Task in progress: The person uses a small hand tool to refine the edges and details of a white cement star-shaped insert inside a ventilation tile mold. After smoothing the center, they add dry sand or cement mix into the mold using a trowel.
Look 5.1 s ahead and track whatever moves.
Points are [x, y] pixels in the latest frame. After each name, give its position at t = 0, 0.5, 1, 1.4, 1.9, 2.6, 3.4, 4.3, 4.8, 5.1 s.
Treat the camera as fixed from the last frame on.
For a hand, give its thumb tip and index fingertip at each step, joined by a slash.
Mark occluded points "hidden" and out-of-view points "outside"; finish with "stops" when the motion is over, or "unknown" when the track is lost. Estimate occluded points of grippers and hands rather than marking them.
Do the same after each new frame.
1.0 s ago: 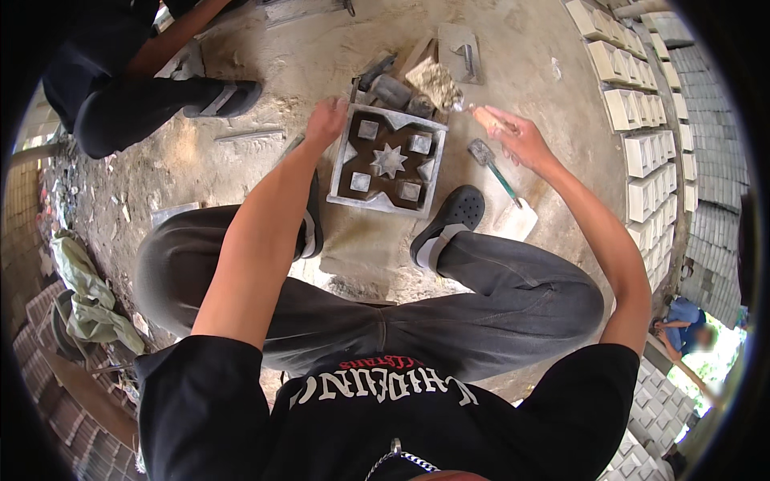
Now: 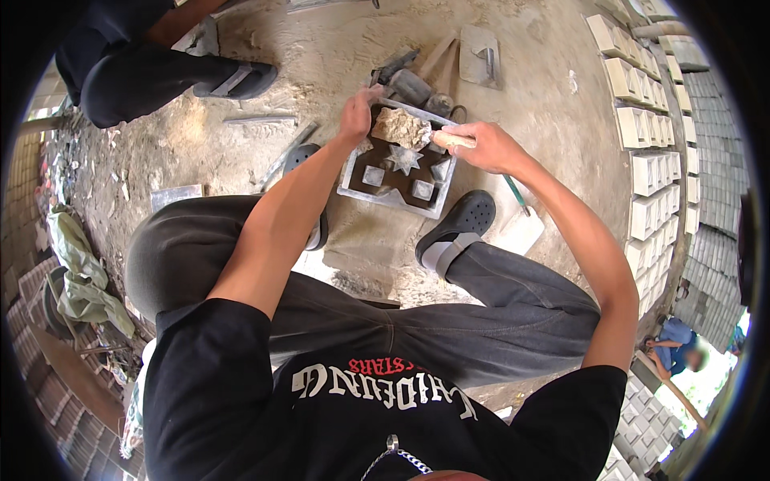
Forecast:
small trowel with wooden handle: [425, 135] [430, 130] [428, 131] [425, 133] [450, 148] [451, 138] [471, 137] [450, 1] outside [474, 8]
left hand: [366, 94]/[381, 88] [373, 105]/[382, 97] [366, 100]/[380, 97] [371, 109]/[381, 96] [385, 143]/[383, 116] [402, 167]/[402, 129] [411, 155]/[414, 113] [406, 172]/[419, 130] [408, 165]/[419, 124] [406, 167]/[417, 121]
right hand: [456, 149]/[446, 131] [453, 142]/[450, 133] [451, 141]/[448, 131] [447, 142]/[445, 132] [478, 162]/[472, 149] [479, 150]/[473, 146] [502, 161]/[496, 150] [452, 2]/[451, 11] outside [482, 18]/[484, 17]

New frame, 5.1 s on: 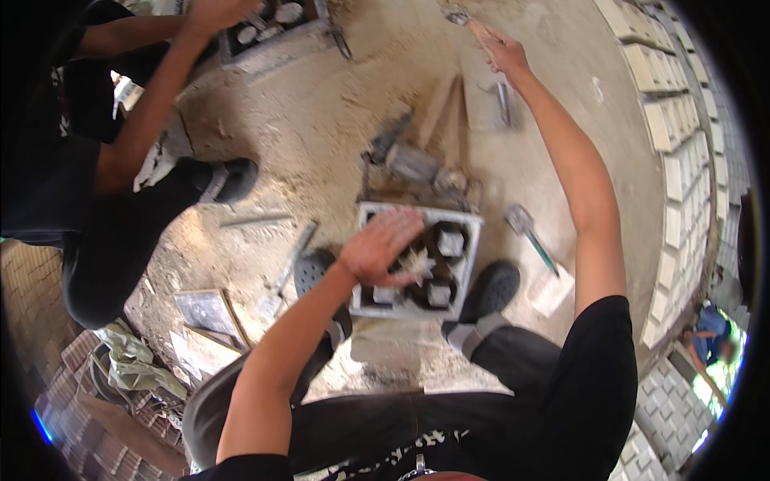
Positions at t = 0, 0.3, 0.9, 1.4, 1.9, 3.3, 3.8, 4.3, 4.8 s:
small trowel with wooden handle: [467, 24] [515, 127] [484, 279] [483, 274] [488, 265] [496, 77] [466, 6] [501, 37] [533, 221]
left hand: [415, 277]/[420, 222] [412, 254]/[401, 201] [422, 261]/[405, 201] [420, 280]/[405, 229] [417, 264]/[402, 214] [408, 261]/[404, 205] [411, 278]/[405, 217] [411, 266]/[405, 206] [423, 256]/[415, 195]
right hand: [481, 39]/[482, 33] [552, 166]/[547, 141] [516, 302]/[506, 280] [514, 299]/[502, 281] [520, 294]/[508, 273] [504, 82]/[502, 93] [469, 4]/[475, 19] [518, 51]/[515, 46] [570, 258]/[567, 231]

